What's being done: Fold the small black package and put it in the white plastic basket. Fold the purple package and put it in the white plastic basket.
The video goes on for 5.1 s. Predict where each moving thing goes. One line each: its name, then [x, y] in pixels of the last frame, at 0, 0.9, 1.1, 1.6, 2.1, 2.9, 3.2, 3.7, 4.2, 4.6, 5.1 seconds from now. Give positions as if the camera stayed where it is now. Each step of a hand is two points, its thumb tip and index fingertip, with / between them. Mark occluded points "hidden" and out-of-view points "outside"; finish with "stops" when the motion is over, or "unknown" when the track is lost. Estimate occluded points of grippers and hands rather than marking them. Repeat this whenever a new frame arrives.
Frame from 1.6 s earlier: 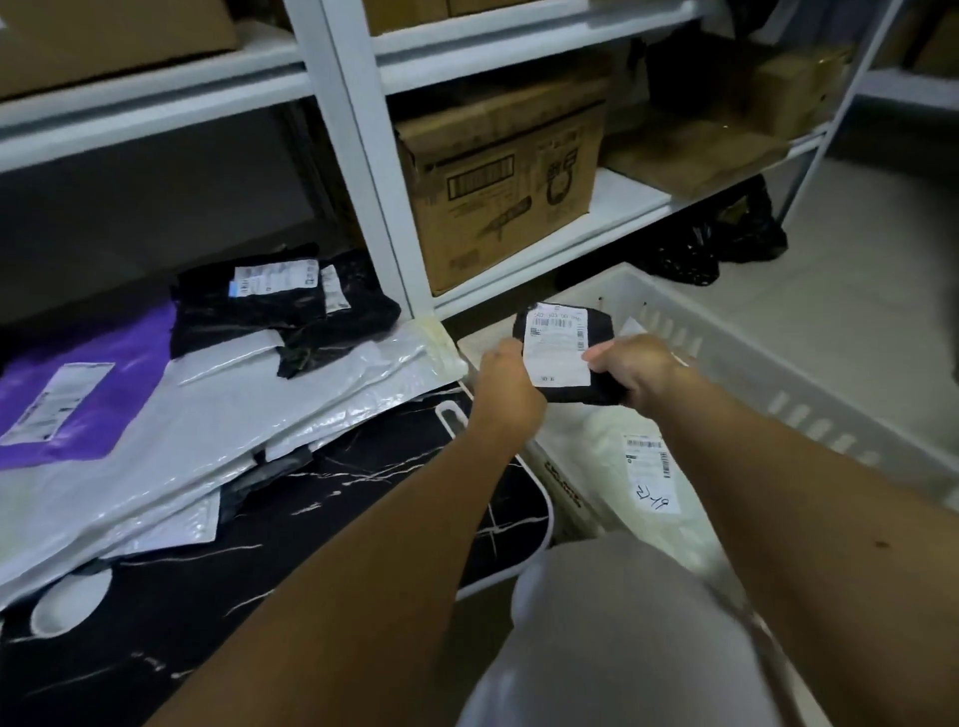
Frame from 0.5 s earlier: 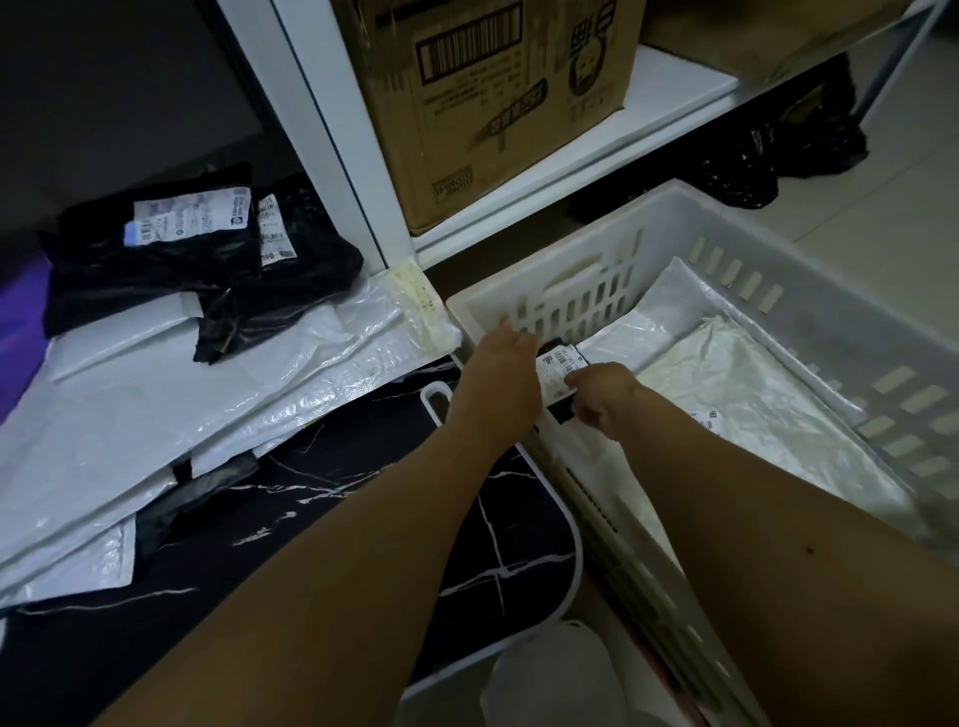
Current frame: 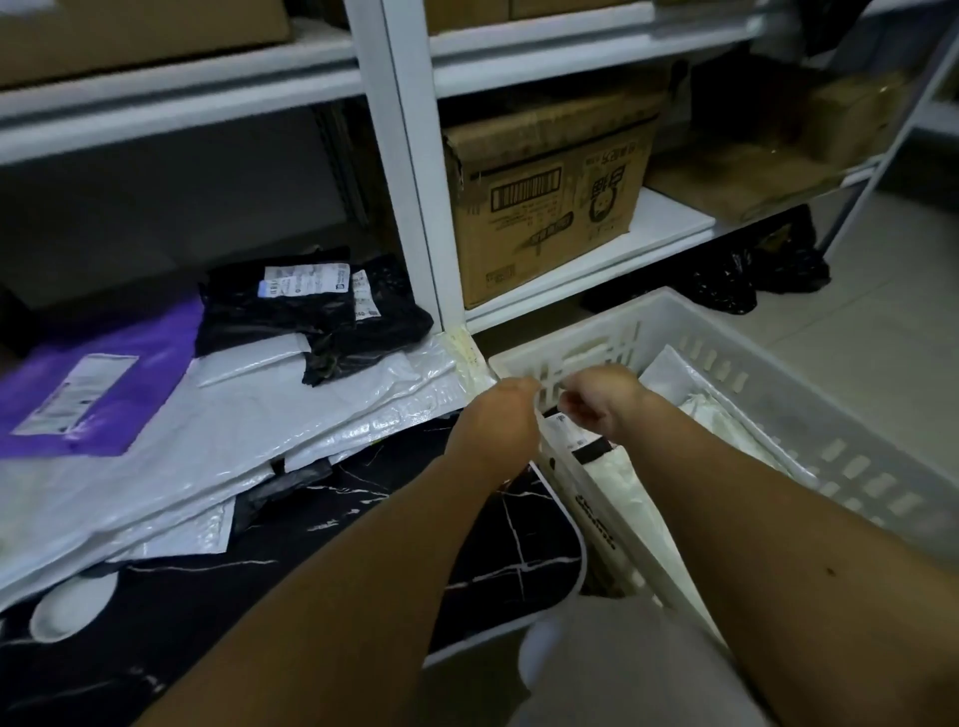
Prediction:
purple package: [93, 387] [93, 387] [93, 387] [112, 381] [121, 454] [356, 521] [396, 572] [398, 538] [406, 539] [410, 542] [411, 532]
left hand: [526, 401]/[538, 378] [55, 505]/[71, 471] [10, 513]/[27, 478] [7, 516]/[17, 475] outside outside outside/[223, 696] [249, 684]/[235, 663] [354, 651]/[333, 582] [374, 660]/[351, 594] [363, 608]/[362, 589]
right hand: [564, 385]/[558, 383] [148, 461]/[139, 455] [103, 444]/[101, 446] [92, 451]/[79, 447] [145, 518]/[128, 527] [425, 614]/[454, 612] [446, 669]/[463, 677] [460, 585]/[491, 566] [357, 659]/[365, 572] [371, 659]/[375, 588] [380, 580]/[386, 554]

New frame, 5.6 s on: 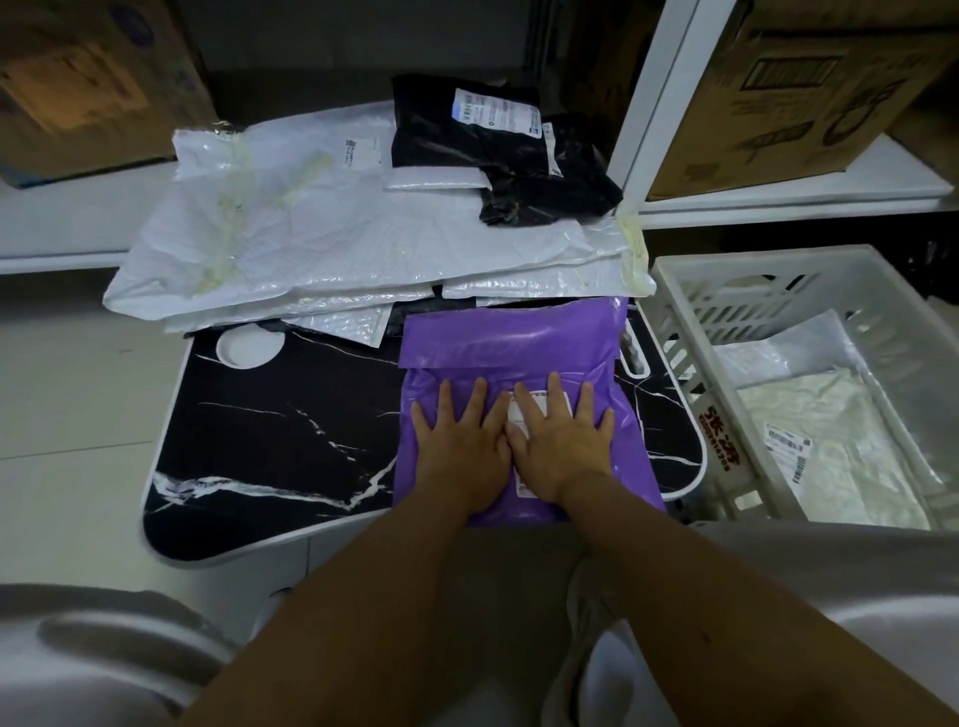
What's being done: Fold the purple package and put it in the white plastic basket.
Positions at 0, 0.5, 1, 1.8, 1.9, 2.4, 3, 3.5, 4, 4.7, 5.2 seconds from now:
left hand: [510, 426]/[504, 383] [509, 388]/[500, 350] [505, 383]/[489, 343] [504, 366]/[468, 322] [500, 369]/[461, 323] [508, 434]/[486, 392] [507, 463]/[488, 414] [507, 414]/[491, 402] [512, 394]/[488, 360] [503, 376]/[474, 340] [433, 405]/[409, 381]
right hand: [507, 419]/[519, 378] [508, 382]/[511, 347] [509, 376]/[522, 340] [506, 356]/[548, 321] [512, 358]/[562, 323] [528, 421]/[551, 388] [521, 454]/[533, 410] [516, 408]/[526, 373] [513, 375]/[526, 341] [517, 364]/[568, 333] [587, 400]/[613, 375]

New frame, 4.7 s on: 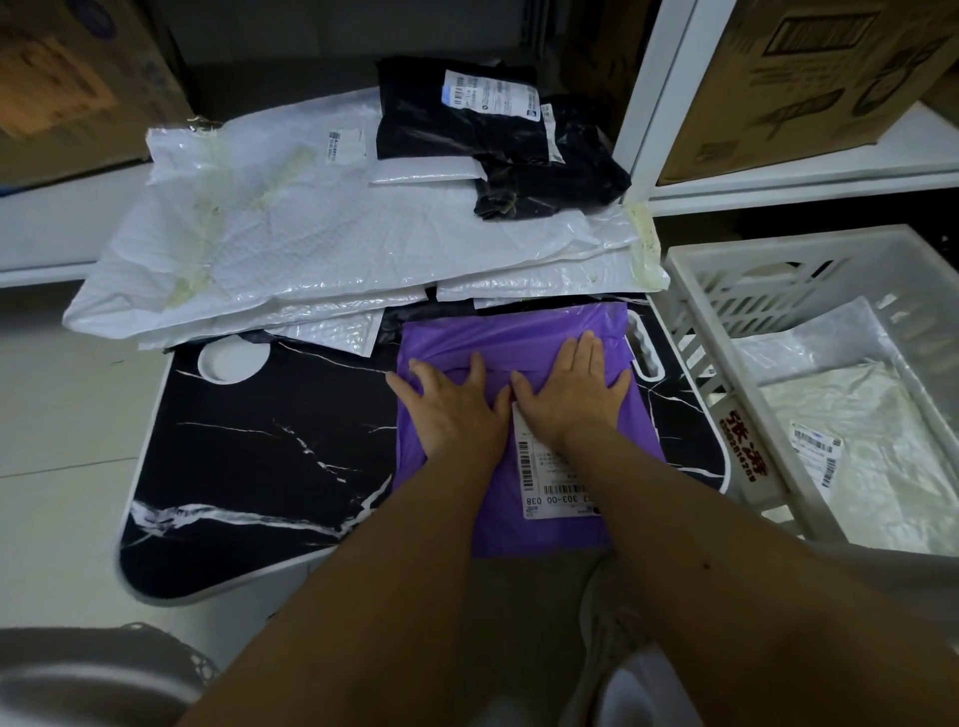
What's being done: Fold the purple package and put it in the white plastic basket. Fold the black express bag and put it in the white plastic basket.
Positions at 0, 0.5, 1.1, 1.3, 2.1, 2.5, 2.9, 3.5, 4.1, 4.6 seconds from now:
purple package: [523, 426] [524, 440] [534, 487] [552, 442] outside outside [911, 502] [896, 445] stops
left hand: [504, 384]/[472, 346] [428, 419]/[402, 393] [417, 462]/[415, 455] [437, 418]/[427, 408] [890, 386]/[899, 408] [929, 519]/[874, 525] [894, 516]/[846, 508] [867, 443]/[839, 446] [616, 260]/[607, 280] [358, 190]/[367, 216]
right hand: [519, 370]/[574, 335] [596, 409]/[624, 380] [626, 444]/[646, 438] [667, 387]/[663, 383] outside outside [840, 510]/[878, 494] [826, 493]/[845, 500] [697, 267]/[697, 269] [467, 183]/[461, 166]

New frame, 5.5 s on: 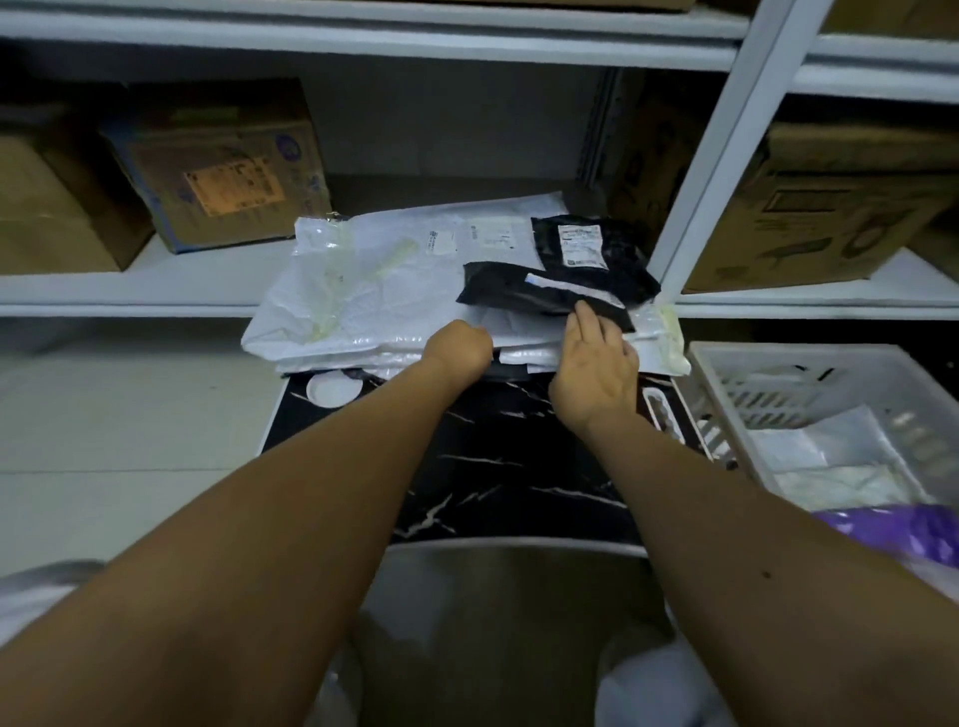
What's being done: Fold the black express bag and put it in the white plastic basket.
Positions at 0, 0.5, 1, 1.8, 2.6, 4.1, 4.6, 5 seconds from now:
black express bag with blue-and-white label: [542, 294] [512, 406] [500, 451] [501, 460] [498, 457] [496, 464] [503, 464] [508, 460]
left hand: [476, 339]/[478, 356] [435, 459]/[393, 448] [451, 476]/[422, 445] [491, 505]/[484, 458] [488, 473]/[480, 430] [483, 444]/[450, 416] [472, 431]/[429, 407] [441, 450]/[421, 438]
right hand: [567, 364]/[576, 306] [539, 529]/[535, 459] [538, 518]/[544, 501] [497, 518]/[497, 500] [497, 476]/[494, 435] [490, 436]/[510, 408] [517, 416]/[548, 393] [574, 441]/[595, 436]

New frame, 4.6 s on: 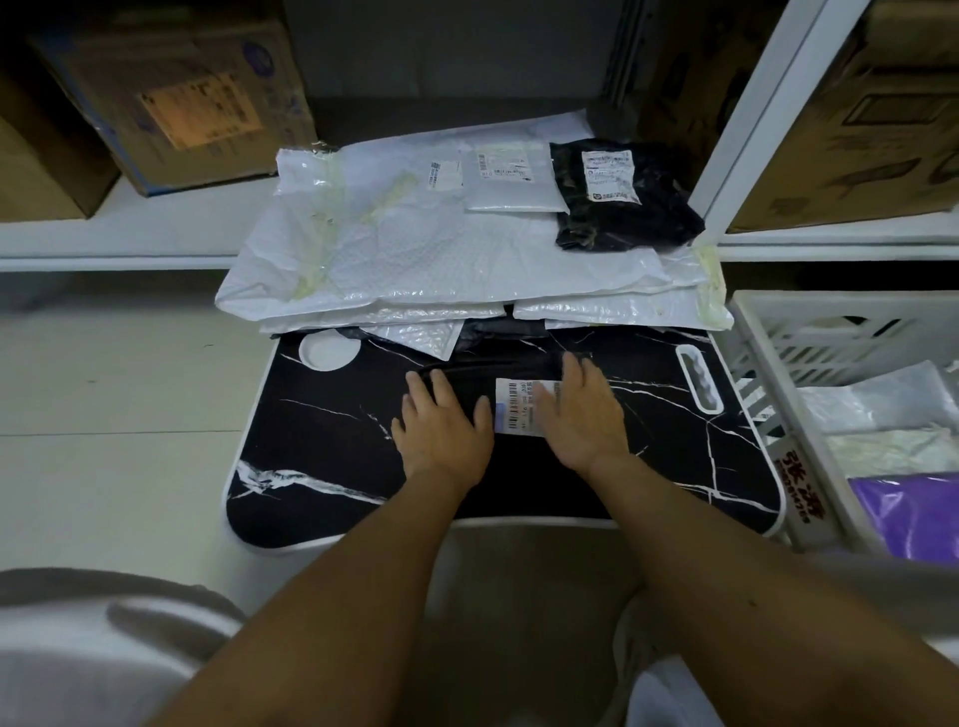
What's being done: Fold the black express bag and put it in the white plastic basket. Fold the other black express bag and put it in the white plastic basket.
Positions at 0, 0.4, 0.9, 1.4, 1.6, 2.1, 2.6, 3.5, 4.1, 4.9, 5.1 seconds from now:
black express bag with blue-and-white label: [517, 432] [525, 435] [632, 379] outside outside outside outside [943, 637] [907, 634] hidden hidden
left hand: [482, 398]/[434, 371] [447, 421]/[425, 406] [530, 363]/[504, 342] [846, 310]/[805, 300] [953, 366]/[901, 353] outside/[925, 494] [946, 567]/[905, 549] [929, 560]/[937, 543] [940, 474]/[931, 457] [571, 307]/[559, 298] [546, 304]/[536, 300]
right hand: [534, 381]/[568, 353] [598, 409]/[623, 402] [735, 345]/[731, 338] outside outside outside outside [804, 587]/[886, 602] [932, 505]/[929, 507] [612, 267]/[595, 255] [602, 273]/[592, 260]

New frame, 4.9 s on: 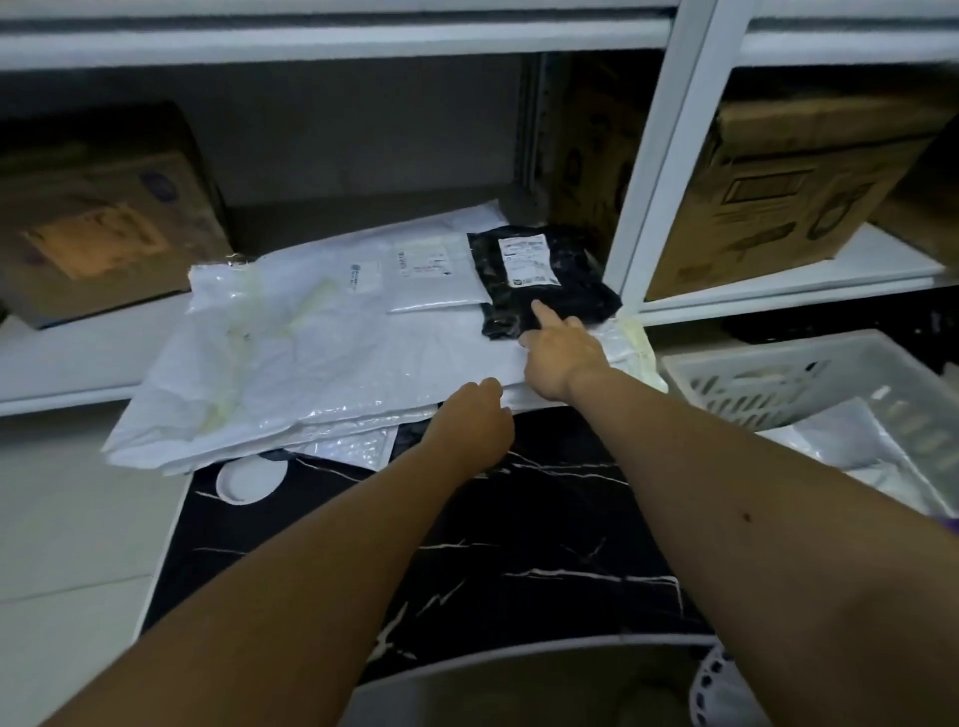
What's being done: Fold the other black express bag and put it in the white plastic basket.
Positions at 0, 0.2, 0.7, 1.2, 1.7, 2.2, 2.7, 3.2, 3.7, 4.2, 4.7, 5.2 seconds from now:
crumpled black express bag with white label: [539, 277] [540, 277] [563, 257] [541, 321] [486, 414] [483, 552] [454, 550] [450, 555] [446, 545] [453, 550] [444, 553] [445, 545]
left hand: [503, 403]/[492, 393] [478, 402]/[469, 396] [475, 420]/[463, 409] [409, 357]/[384, 369] [325, 447]/[341, 474] [400, 638]/[400, 630] [439, 576]/[406, 511] [460, 608]/[430, 547] [448, 586]/[432, 537] [448, 562]/[425, 525] [440, 540]/[411, 491] [416, 547]/[431, 485]
right hand: [540, 355]/[522, 342] [532, 360]/[522, 344] [590, 304]/[599, 272] [648, 274]/[636, 272] [648, 330]/[620, 436] [609, 581]/[616, 579] [481, 565]/[489, 498] [471, 616]/[472, 566] [457, 563]/[448, 531] [458, 550]/[472, 512] [437, 529]/[441, 481] [449, 555]/[451, 494]

